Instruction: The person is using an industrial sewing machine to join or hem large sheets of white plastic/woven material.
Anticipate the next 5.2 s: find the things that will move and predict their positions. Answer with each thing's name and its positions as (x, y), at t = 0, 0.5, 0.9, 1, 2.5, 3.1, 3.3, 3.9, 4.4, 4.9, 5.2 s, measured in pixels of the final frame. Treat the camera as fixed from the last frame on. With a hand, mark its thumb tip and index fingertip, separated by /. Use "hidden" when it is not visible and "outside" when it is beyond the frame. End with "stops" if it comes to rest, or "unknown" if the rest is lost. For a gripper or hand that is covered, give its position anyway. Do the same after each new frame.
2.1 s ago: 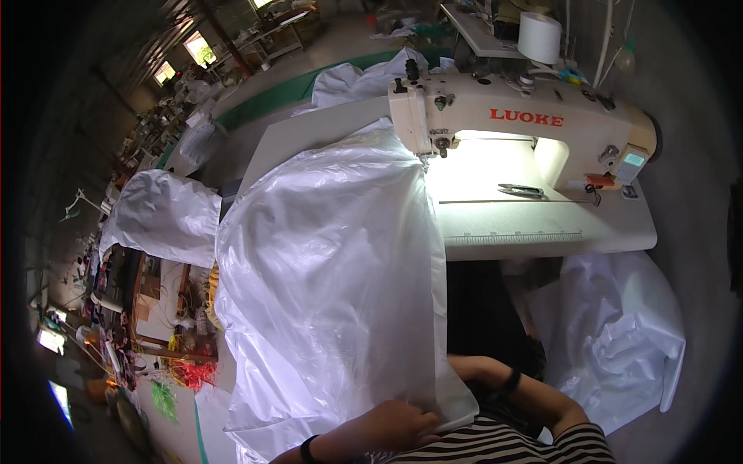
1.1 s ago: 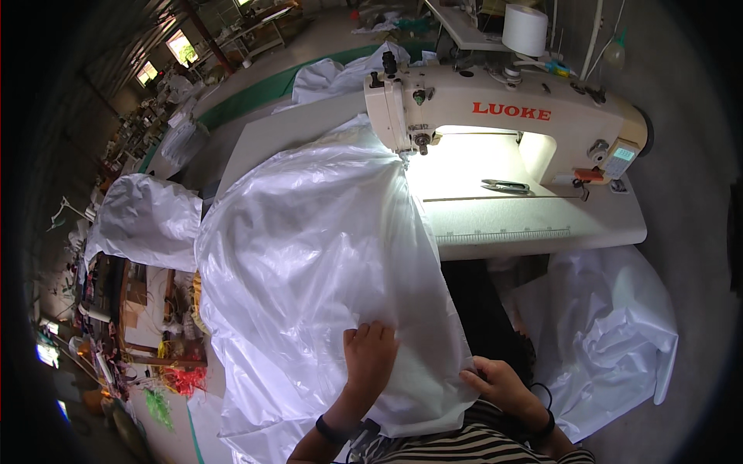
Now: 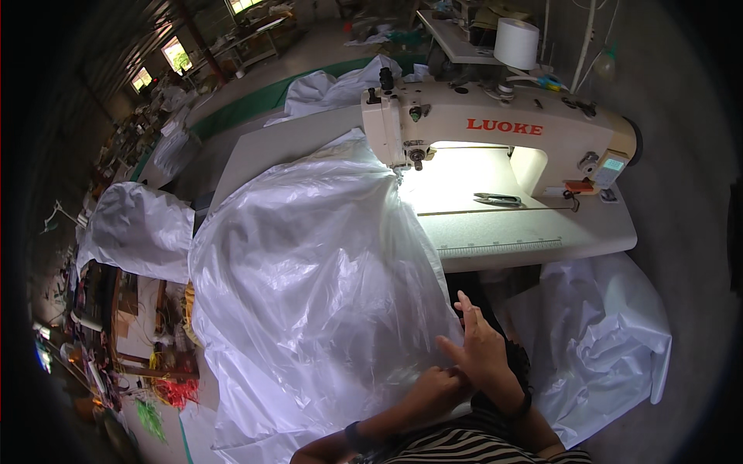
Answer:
large translucent white plastic sheet: (319, 290) (319, 290) (322, 287) (322, 285) (305, 242) (307, 250) (312, 255) (317, 262) (318, 258) stops
left hand: (471, 389)/(466, 380) (439, 367)/(437, 365) (397, 360)/(393, 355) (366, 344)/(353, 336) (283, 269)/(270, 267) (266, 276)/(262, 280) (265, 270)/(261, 270) (410, 346)/(404, 339) (365, 341)/(347, 321) (284, 332)/(279, 333) (276, 331)/(275, 336)
right hand: (445, 339)/(464, 298) (454, 339)/(448, 327) (464, 325)/(462, 295) (466, 326)/(461, 296) (405, 273)/(413, 246) (419, 381)/(414, 379) (440, 397)/(441, 400) (444, 374)/(444, 363) (447, 318)/(446, 296) (456, 298)/(466, 276) (426, 322)/(418, 325)

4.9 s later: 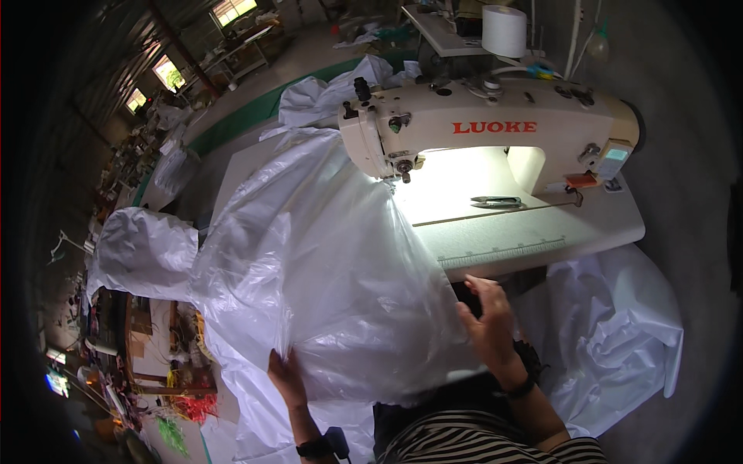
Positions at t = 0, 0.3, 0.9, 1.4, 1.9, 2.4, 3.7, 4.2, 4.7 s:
large translucent white plastic sheet: (313, 273) (315, 271) (315, 269) (305, 268) (297, 245) (287, 244) (284, 246) (287, 239) (280, 236)
left hand: (290, 349)/(286, 350) (283, 350)/(282, 354) (271, 345)/(269, 357) (221, 291)/(217, 300) (244, 214)/(239, 217) (315, 267)/(310, 243) (397, 271)/(407, 256) (317, 239)/(314, 217) (317, 278)/(306, 253)
right hand: (458, 308)/(467, 285) (428, 334)/(421, 336) (449, 319)/(453, 303) (420, 338)/(418, 309) (411, 282)/(404, 251) (411, 268)/(407, 243) (428, 265)/(422, 243) (410, 253)/(403, 229) (419, 266)/(417, 244)

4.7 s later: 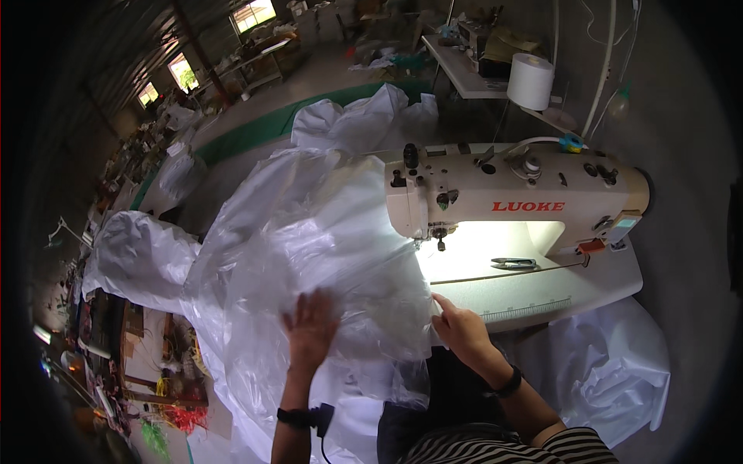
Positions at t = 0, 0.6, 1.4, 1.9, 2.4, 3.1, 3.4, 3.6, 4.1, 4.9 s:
left hand: (334, 320)/(325, 295) (315, 279)/(308, 264) (305, 276)/(296, 252) (428, 338)/(423, 339) (434, 391)/(437, 394) (279, 322)/(271, 314) (296, 312)/(290, 302) (297, 306)/(291, 298) (354, 373)/(356, 360) (397, 301)/(394, 295)
right hand: (437, 318)/(436, 296) (444, 330)/(444, 320) (453, 334)/(453, 317) (457, 331)/(456, 321) (447, 321)/(447, 305) (425, 325)/(420, 307) (424, 296)/(423, 281) (424, 293)/(422, 278) (423, 285)/(422, 268) (428, 291)/(424, 269)

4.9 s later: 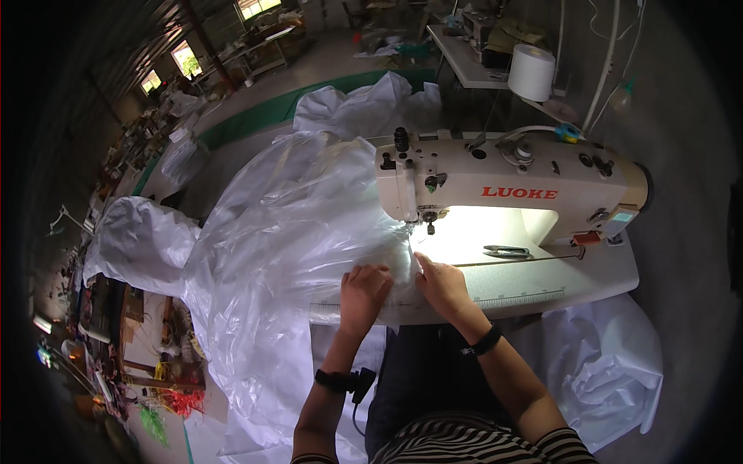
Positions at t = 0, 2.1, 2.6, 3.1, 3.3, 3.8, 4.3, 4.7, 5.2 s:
left hand: (389, 284)/(386, 278) (408, 284)/(410, 269) (411, 285)/(411, 271) (407, 272)/(405, 266) (408, 270)/(406, 264) (410, 267)/(408, 263) (409, 258)/(405, 259) (403, 264)/(404, 255) (400, 253)/(403, 247)
right hand: (420, 276)/(417, 254) (427, 285)/(422, 277) (424, 280)/(426, 277) (421, 270)/(425, 270) (420, 267)/(424, 267) (418, 267)/(422, 266) (422, 259)/(424, 256) (426, 272)/(421, 263) (423, 257)/(419, 250)

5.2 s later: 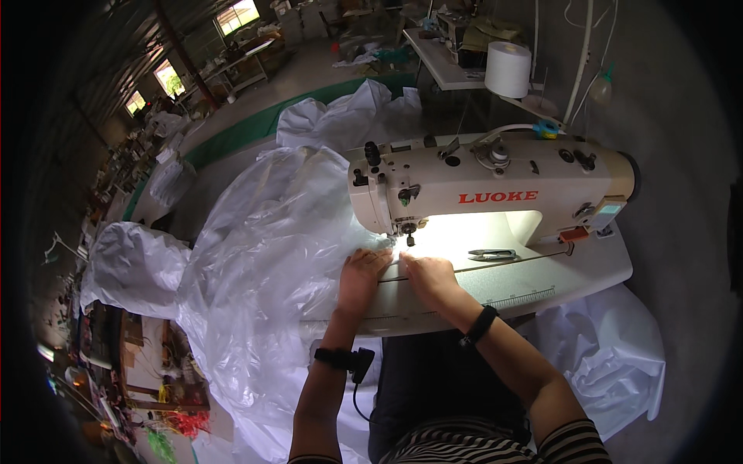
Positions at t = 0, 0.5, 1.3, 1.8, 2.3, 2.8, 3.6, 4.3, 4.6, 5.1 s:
large translucent white plastic sheet: (276, 273) (276, 271) (271, 280) (277, 304) (280, 296) (281, 309) (314, 340) stops
left hand: (386, 265)/(388, 258) (385, 256)/(390, 247) (260, 292)/(246, 272) (286, 359)/(287, 361) (314, 299)/(306, 267) (317, 298)/(301, 267) (340, 319)/(334, 291) (372, 365)/(372, 353) (419, 405)/(418, 398) (412, 374)/(417, 363)
right hand: (409, 267)/(404, 259) (410, 258)/(402, 246) (394, 306)/(390, 299) (343, 363)/(337, 359) (352, 374)/(349, 348) (337, 387)/(331, 375) (434, 403)/(426, 399) (434, 395)/(428, 391) (435, 394)/(432, 389) (441, 389)/(445, 358)

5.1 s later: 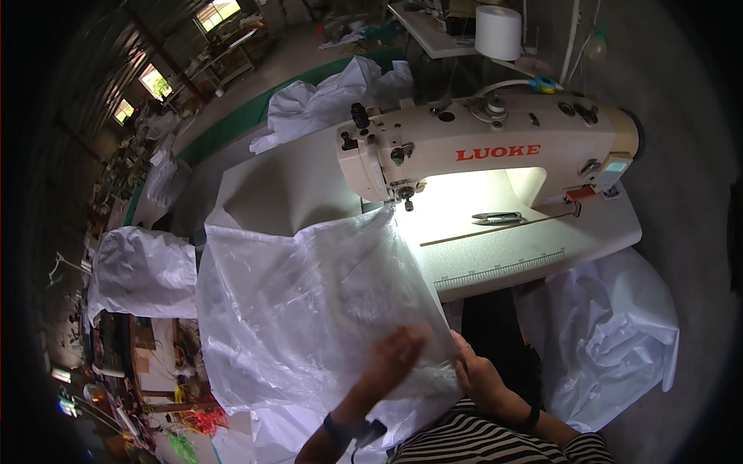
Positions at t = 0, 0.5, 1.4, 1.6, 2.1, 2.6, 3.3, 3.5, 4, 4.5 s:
large translucent white plastic sheet: (323, 322) (323, 319) (316, 322) (310, 321) (302, 299) (298, 281) (317, 298) stops
left hand: (422, 349)/(426, 337) (406, 283)/(409, 261) (410, 300)/(417, 282) (379, 312)/(376, 286) unknown
right hand: (452, 364)/(455, 330) (452, 352)/(456, 320) (457, 354)/(447, 322) (443, 358)/(432, 328) (411, 302)/(406, 275) (404, 312)/(406, 285) (452, 396)/(449, 397) (451, 396)/(444, 389) (455, 364)/(446, 360) (455, 365)/(450, 355)

